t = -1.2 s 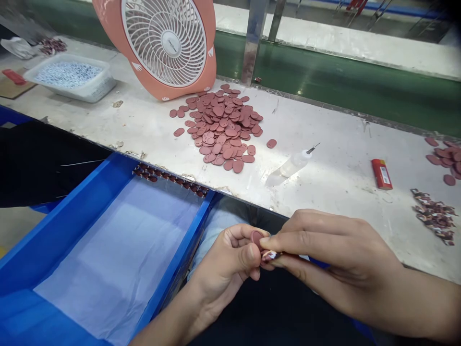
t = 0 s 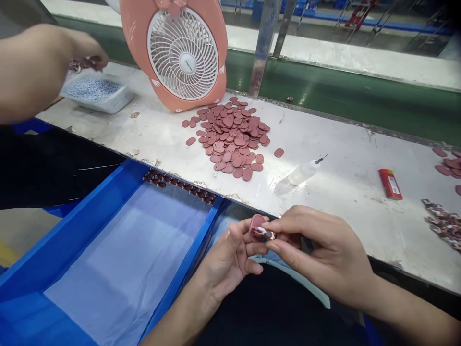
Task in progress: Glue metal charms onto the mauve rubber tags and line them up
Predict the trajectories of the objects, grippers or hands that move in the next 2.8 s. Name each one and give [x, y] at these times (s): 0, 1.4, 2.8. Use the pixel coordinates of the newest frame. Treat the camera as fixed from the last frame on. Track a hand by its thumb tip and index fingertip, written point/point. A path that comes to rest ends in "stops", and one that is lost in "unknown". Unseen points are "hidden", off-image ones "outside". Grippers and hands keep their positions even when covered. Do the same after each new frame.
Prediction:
needle-tip glue bottle: [303, 173] [303, 173] [306, 202]
mauve rubber tag with charm: [260, 230] [159, 187] hidden
left hand: [235, 225]/[262, 228] [168, 185]/[163, 189] [260, 214]/[252, 215]
right hand: [270, 239]/[262, 229] [272, 222]/[268, 218] [282, 212]/[288, 200]

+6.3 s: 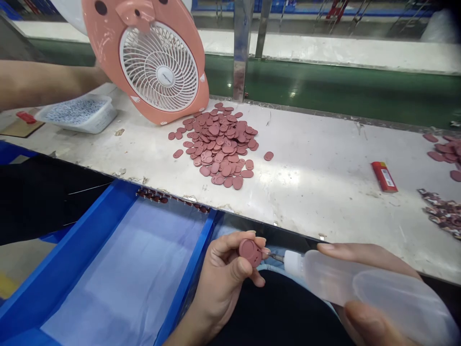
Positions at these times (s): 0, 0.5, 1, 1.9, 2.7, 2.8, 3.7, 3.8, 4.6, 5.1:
needle-tip glue bottle: hidden [363, 221] [288, 179] [291, 182] stops
mauve oval rubber tag: [250, 253] [245, 244] [250, 237] hidden [283, 282] [283, 286] [281, 276] [281, 276] [286, 286] [285, 277]
small metal charm: [224, 101] [224, 101] [224, 101] [296, 98] [332, 296] [329, 305] [310, 302] [310, 301] [313, 323] [300, 308]
left hand: [248, 262]/[249, 239] [244, 245]/[242, 228] [250, 236]/[248, 222] unknown

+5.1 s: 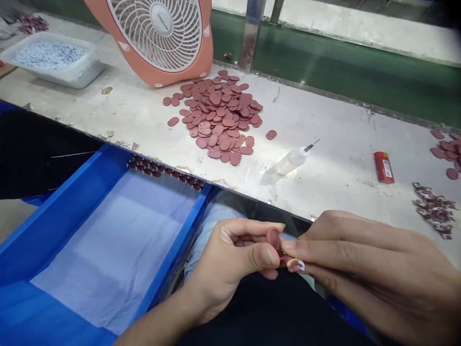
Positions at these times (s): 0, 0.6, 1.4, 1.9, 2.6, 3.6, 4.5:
mauve oval rubber tag: [274, 243] [271, 249] [256, 233] [236, 225] [221, 202] [154, 180] hidden
small metal charm: [293, 264] [290, 279] [261, 237] [242, 228] [210, 217] [151, 183] hidden
left hand: [286, 256]/[283, 233] [282, 269]/[279, 238] [251, 226]/[264, 223] [230, 218]/[249, 217] [218, 227]/[211, 223] [159, 179]/[156, 183] [135, 170]/[123, 169]

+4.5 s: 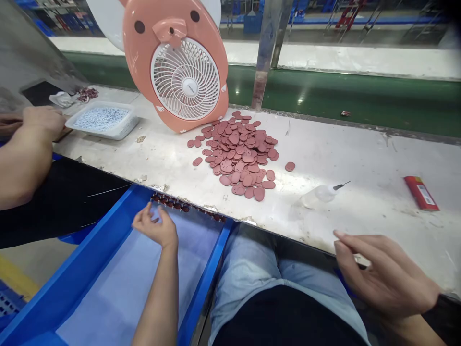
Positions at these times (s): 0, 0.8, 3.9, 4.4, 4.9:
needle-tip glue bottle: [319, 196] [334, 229] outside outside [373, 215]
mauve oval rubber tag: hidden [240, 230] [314, 286] [318, 287] [303, 273]
left hand: [164, 206]/[153, 205] [236, 228]/[238, 220] [310, 298]/[309, 268] [318, 297]/[313, 269] [301, 284]/[297, 257]
right hand: [329, 243]/[339, 231] [317, 234]/[309, 220] outside/[453, 306] outside/[414, 294] [403, 236]/[360, 206]

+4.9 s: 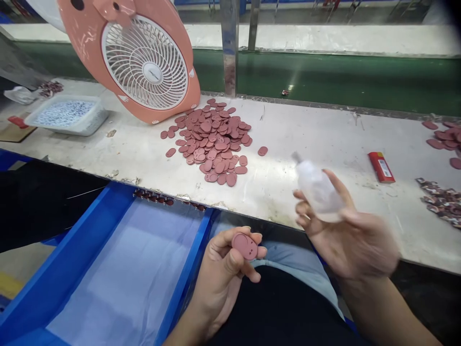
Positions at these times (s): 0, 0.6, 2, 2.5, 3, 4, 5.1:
needle-tip glue bottle: [319, 189] [291, 186] stops
mauve oval rubber tag: [245, 246] [256, 250] [262, 241] hidden hidden [274, 271] [268, 269]
small metal charm: [285, 92] [285, 92] [285, 92] [370, 77] [382, 63] [285, 269] [278, 271]
left hand: [237, 255]/[245, 233] [255, 260]/[257, 237] [257, 253]/[253, 228] unknown
right hand: [339, 205]/[311, 182] outside/[279, 288] [293, 251]/[269, 272] [358, 75]/[361, 82] [381, 57]/[369, 74] [296, 276]/[281, 271] [293, 280]/[278, 271]

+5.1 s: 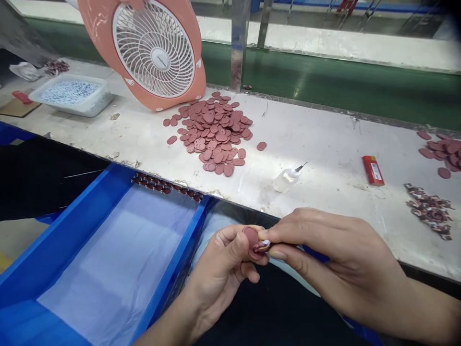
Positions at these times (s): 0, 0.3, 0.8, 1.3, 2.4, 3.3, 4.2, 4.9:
mauve oval rubber tag: [254, 243] [253, 244] [254, 254] [253, 251] [243, 231] [219, 208] [165, 193] hidden
small metal charm: [262, 246] [260, 247] [258, 271] [249, 266] [243, 231] [199, 219] [160, 196] hidden
left hand: [248, 229]/[263, 242] [247, 230]/[261, 241] [249, 256]/[260, 245] [250, 253]/[264, 245] [236, 222]/[253, 225] [213, 223]/[210, 225] [171, 193]/[167, 196] [146, 187]/[133, 184]
right hand: [274, 252]/[262, 243] [274, 253]/[259, 244] [277, 286]/[265, 274] [279, 279]/[267, 271] [255, 251]/[248, 207] [224, 228]/[218, 217] [254, 226]/[243, 221] [290, 204]/[300, 192]

